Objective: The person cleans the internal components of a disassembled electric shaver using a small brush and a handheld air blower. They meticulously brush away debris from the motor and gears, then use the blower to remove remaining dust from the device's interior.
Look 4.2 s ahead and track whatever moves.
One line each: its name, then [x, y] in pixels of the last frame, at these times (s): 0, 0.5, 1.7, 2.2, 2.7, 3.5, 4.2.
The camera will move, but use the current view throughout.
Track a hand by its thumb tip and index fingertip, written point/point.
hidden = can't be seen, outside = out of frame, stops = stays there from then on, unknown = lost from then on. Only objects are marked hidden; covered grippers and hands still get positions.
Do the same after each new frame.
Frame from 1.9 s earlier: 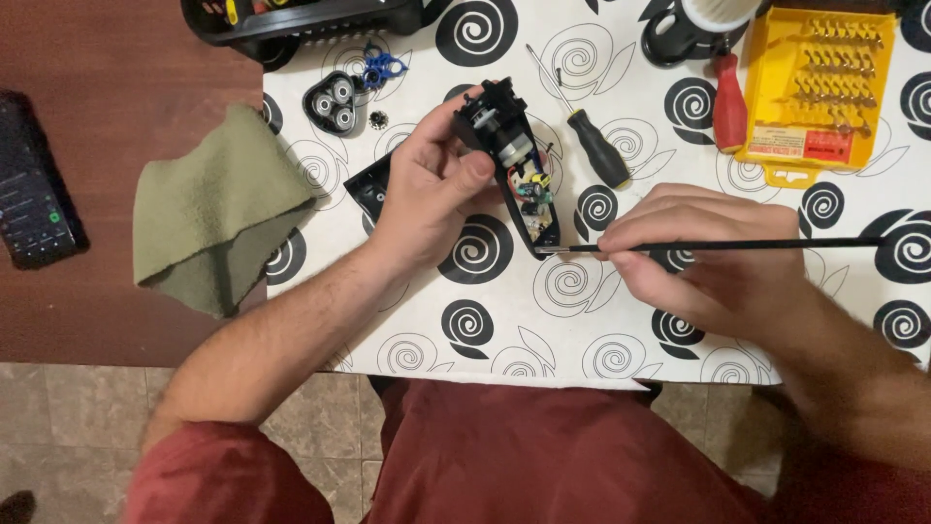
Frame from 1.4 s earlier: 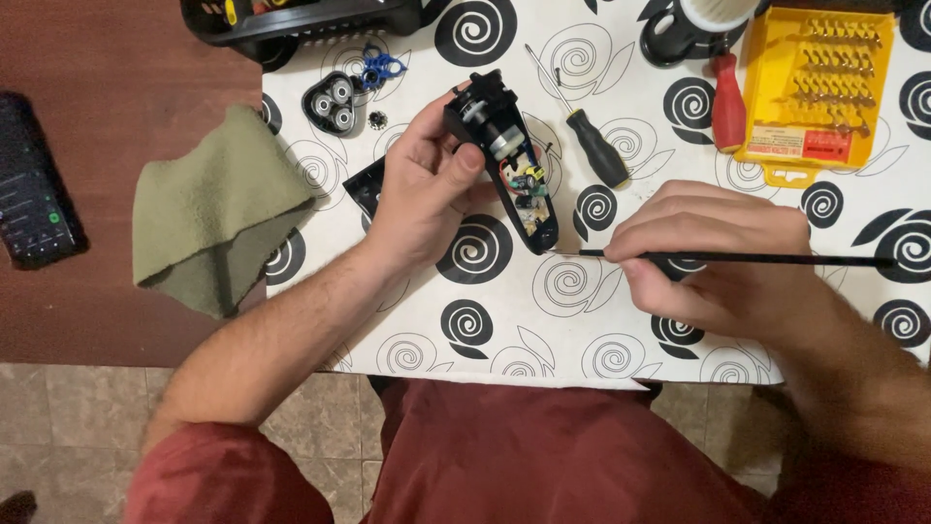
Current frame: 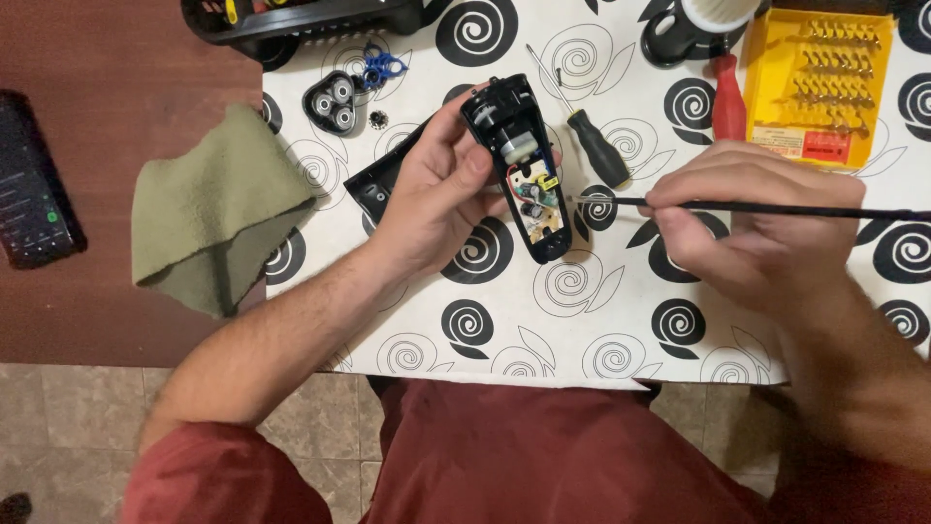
opened black electric shaver body: [522, 167] [523, 171] [530, 187] [539, 205] [541, 207] [544, 219] [549, 222]
thin black paintbrush: [754, 208] [747, 220] [752, 219] [744, 234] [757, 223] [760, 227] [766, 215]
left hand: [486, 154]/[500, 94] [490, 154]/[507, 102] [507, 191]/[511, 107] [512, 194]/[523, 126] [512, 189]/[530, 134] [520, 196]/[554, 146] [532, 209]/[548, 147]
right hand: [657, 191]/[655, 200] [636, 218]/[641, 213] [683, 217]/[693, 204] [634, 214]/[641, 215] [676, 206]/[685, 203] [656, 198]/[662, 199] [677, 189]/[683, 199]

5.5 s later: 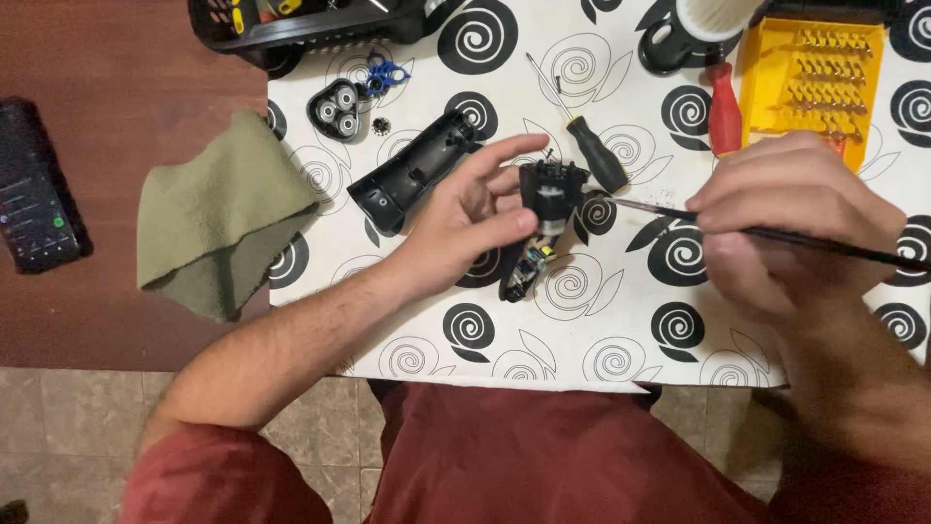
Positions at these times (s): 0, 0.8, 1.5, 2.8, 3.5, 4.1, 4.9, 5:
opened black electric shaver body: [545, 221] [550, 222] [545, 223] [555, 215] [554, 217] [563, 229] [564, 219] [562, 221]
thin black paintbrush: [778, 234] [638, 199] [638, 204] [640, 190] [644, 193] [648, 214] [637, 201] [637, 201]
left hand: [537, 219]/[546, 143] [540, 222]/[557, 170] [525, 215]/[552, 174] [538, 233]/[550, 165] [529, 230]/[550, 169] [547, 255]/[559, 186] [536, 236]/[564, 166] [546, 248]/[564, 169]
right hand: [705, 226]/[702, 217] [564, 247]/[576, 185] [564, 241]/[574, 189] [570, 243]/[576, 180] [568, 248]/[577, 184] [570, 268]/[574, 188] [563, 255]/[574, 176] [561, 257]/[573, 176]

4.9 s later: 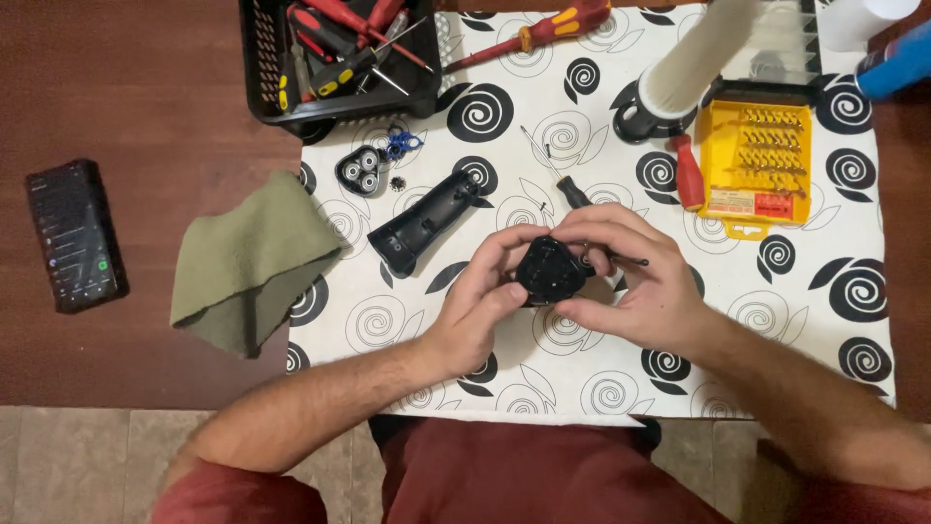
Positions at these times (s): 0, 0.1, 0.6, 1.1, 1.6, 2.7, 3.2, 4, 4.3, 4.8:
thin black paintbrush: [612, 256] [613, 257] [613, 258] [617, 260] [627, 274] [630, 273] [629, 274] [630, 273] [635, 264] [637, 262]
right hand: [550, 304]/[557, 235] [549, 306]/[556, 235] [549, 306]/[559, 239] [550, 308]/[558, 239] [554, 308]/[559, 259] [554, 309]/[561, 263] [554, 306]/[561, 264] [554, 307]/[560, 262] [557, 306]/[567, 235] [557, 305]/[566, 234]

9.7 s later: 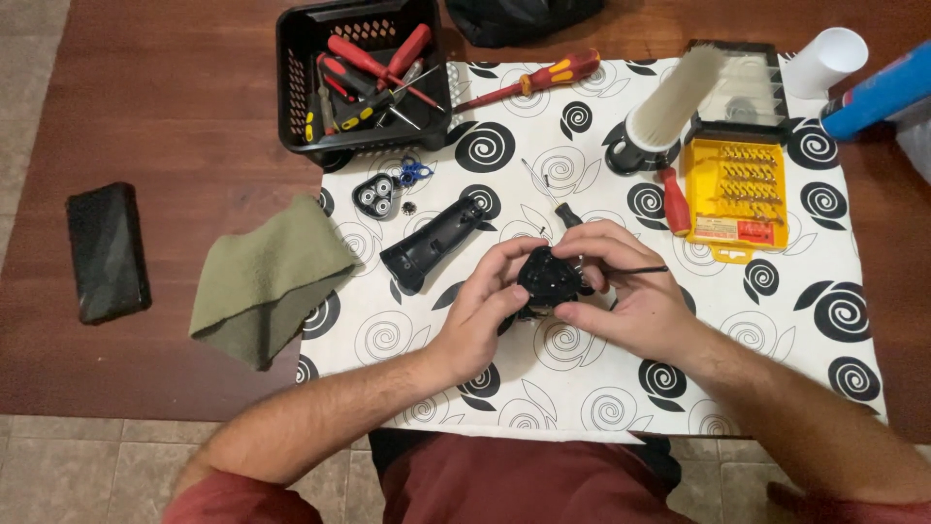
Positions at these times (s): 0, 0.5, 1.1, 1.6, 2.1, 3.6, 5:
opened black electric shaver body: [550, 279] [549, 280] [551, 278] [545, 273] [531, 271] [535, 282] [500, 254]
thin black paintbrush: [617, 271] [616, 271] [619, 269] [626, 261] [729, 243] [699, 314] [623, 291]
left hand: [521, 288]/[541, 241] [526, 293]/[543, 242] [555, 308]/[543, 235] [537, 288]/[539, 229] [547, 306]/[532, 234] [546, 314]/[539, 244] [483, 234]/[483, 189]
right hand: [553, 309]/[557, 252] [553, 308]/[557, 248] [553, 303]/[556, 245] [562, 290]/[572, 244] [781, 241]/[676, 235] [639, 309]/[618, 304] [592, 281]/[575, 268]

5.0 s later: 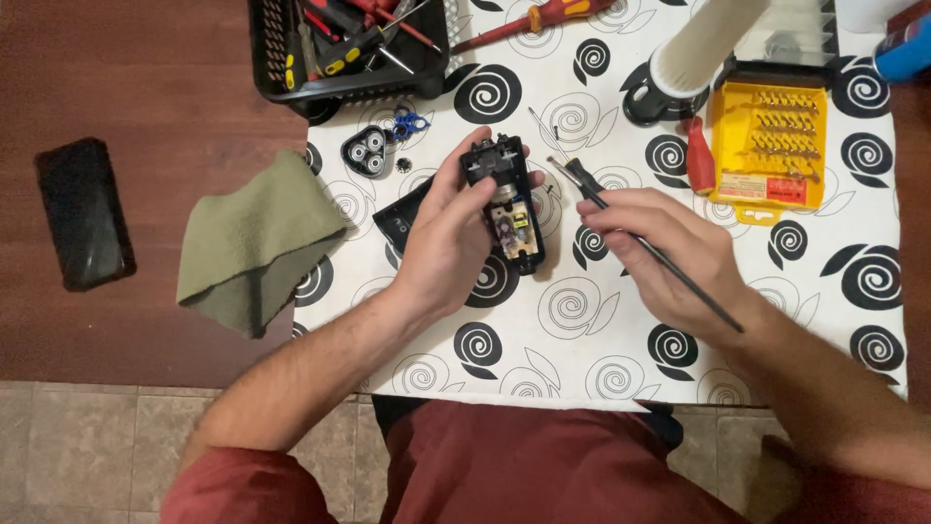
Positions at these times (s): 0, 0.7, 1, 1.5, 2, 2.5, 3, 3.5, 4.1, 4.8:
opened black electric shaver body: [508, 204] [535, 211] [534, 203] [522, 204] [532, 207] [536, 220] [559, 250] [551, 245] [530, 219] [533, 222]
thin black paintbrush: [644, 243] [594, 247] [582, 249] [612, 238] [665, 201] [667, 207] [652, 228] [674, 212] [728, 248] [704, 256]
left hand: [489, 181]/[490, 130] [550, 247]/[536, 173] [547, 234]/[509, 168] [521, 203]/[481, 146] [536, 241]/[505, 135] [534, 223]/[516, 148] [558, 263]/[556, 174] [546, 238]/[542, 170] [531, 227]/[507, 140] [534, 229]/[510, 144]
right hand: [609, 233]/[592, 219] [548, 281]/[551, 208] [523, 309]/[545, 210] [561, 274]/[583, 207] [615, 231]/[630, 175] [613, 244]/[639, 185] [601, 231]/[624, 201] [636, 219]/[636, 186] [660, 244]/[643, 244] [637, 249]/[620, 252]

